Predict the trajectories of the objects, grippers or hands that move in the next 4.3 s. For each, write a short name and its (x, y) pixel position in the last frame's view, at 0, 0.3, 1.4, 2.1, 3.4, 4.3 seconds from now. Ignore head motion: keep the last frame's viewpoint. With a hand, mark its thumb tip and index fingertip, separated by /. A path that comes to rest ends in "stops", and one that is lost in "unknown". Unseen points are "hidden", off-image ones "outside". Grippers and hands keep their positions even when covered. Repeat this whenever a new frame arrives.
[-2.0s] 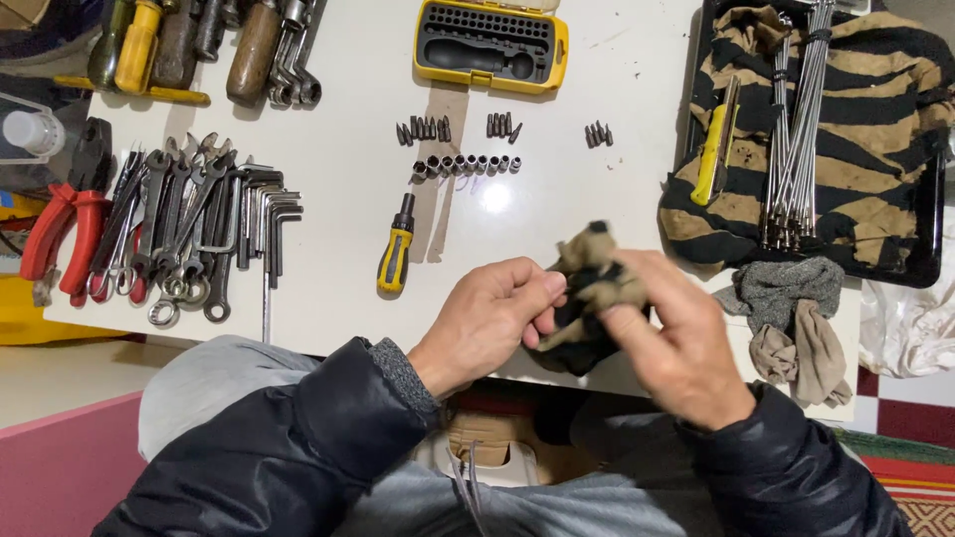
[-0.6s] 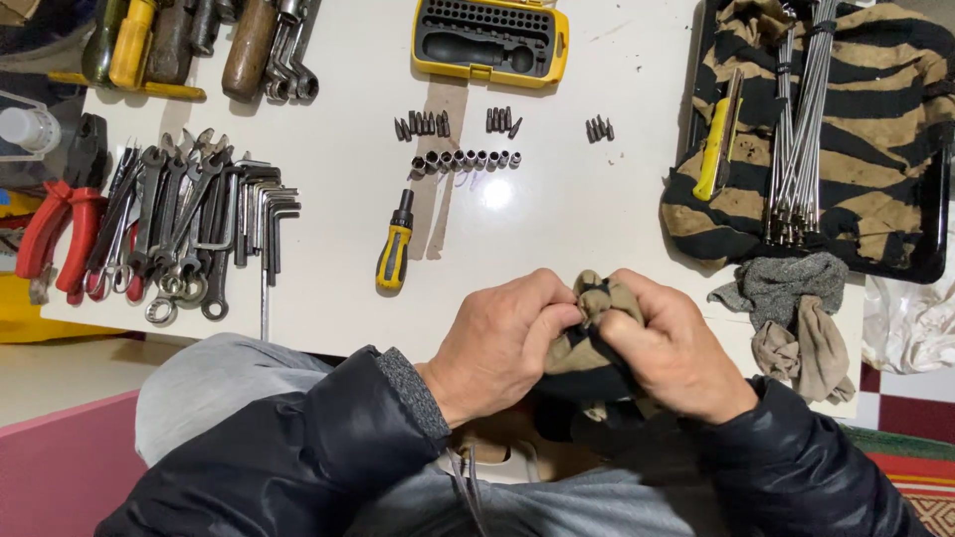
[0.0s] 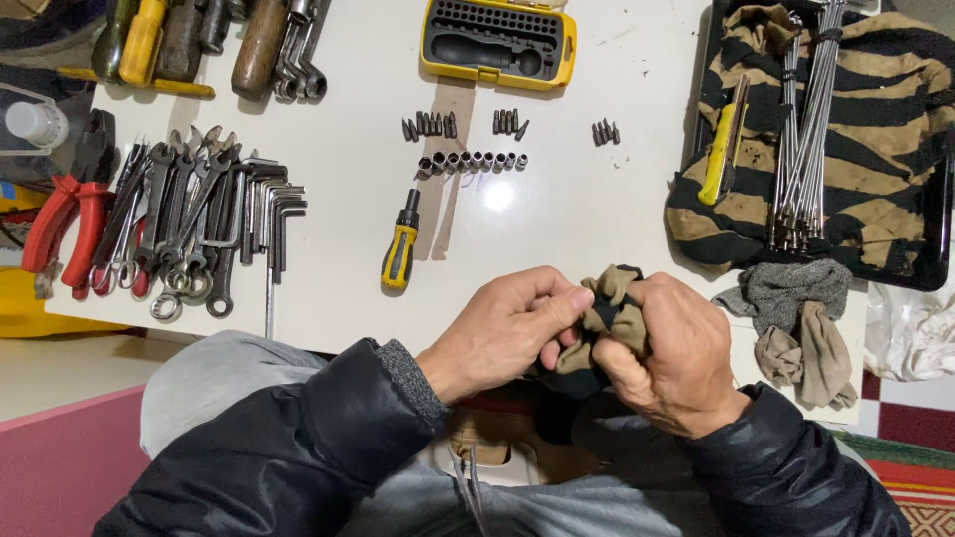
small dark screwdriver bit: (589, 317) (588, 317) (574, 282) hidden hidden hidden
left hand: (584, 292)/(582, 320) (579, 306)/(576, 311) (564, 279)/(568, 274) (572, 290)/(574, 280) (571, 286)/(562, 283) (571, 298)/(574, 295)
right hand: (601, 321)/(616, 308) (610, 321)/(618, 332) (634, 287)/(622, 291) (620, 307)/(601, 296) (590, 307)/(587, 286) (591, 304)/(581, 285)

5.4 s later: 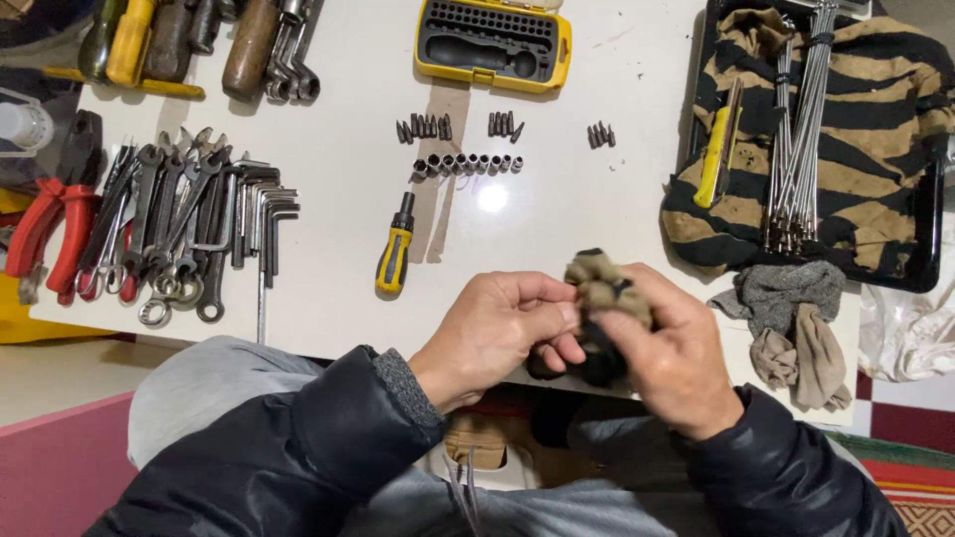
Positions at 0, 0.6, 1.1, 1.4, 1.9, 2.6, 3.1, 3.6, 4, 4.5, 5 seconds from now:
tan and black striped rag: (601, 310) (616, 317) (623, 317) (611, 306) (611, 308) (617, 316) (619, 315) (618, 315) (610, 313) (617, 313) (608, 323)
left hand: (582, 315)/(589, 312) (585, 323)/(597, 316) (590, 328)/(601, 325) (582, 308)/(593, 310) (583, 315)/(593, 311) (591, 330)/(597, 328) (591, 324)/(600, 319) (594, 331)/(602, 331) (587, 327)/(593, 331) (585, 318)/(598, 307) (581, 307)/(580, 296)
right hand: (598, 313)/(580, 271) (618, 300)/(603, 290) (621, 302)/(608, 261) (615, 322)/(603, 265) (608, 320)/(600, 272) (615, 311)/(605, 275) (615, 307)/(610, 276) (617, 314)/(605, 279) (608, 318)/(597, 283) (616, 312)/(612, 280) (608, 322)/(611, 291)

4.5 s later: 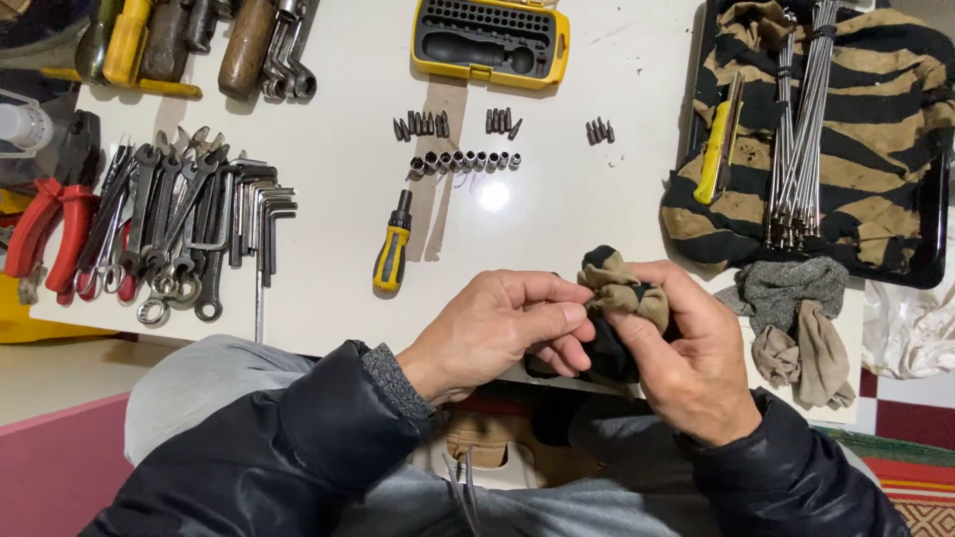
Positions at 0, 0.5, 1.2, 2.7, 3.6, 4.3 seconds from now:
tan and black striped rag: (615, 310) (606, 321) (598, 360) (599, 385) (582, 349) (596, 345)
left hand: (583, 316)/(596, 304) (577, 305)/(576, 293) (575, 316)/(576, 315) (571, 340)/(562, 349) (560, 294)/(562, 303) (570, 296)/(577, 300)
right hand: (614, 309)/(610, 277) (605, 320)/(609, 288) (601, 305)/(597, 328) (602, 335)/(610, 359) (612, 293)/(591, 290) (639, 296)/(625, 278)

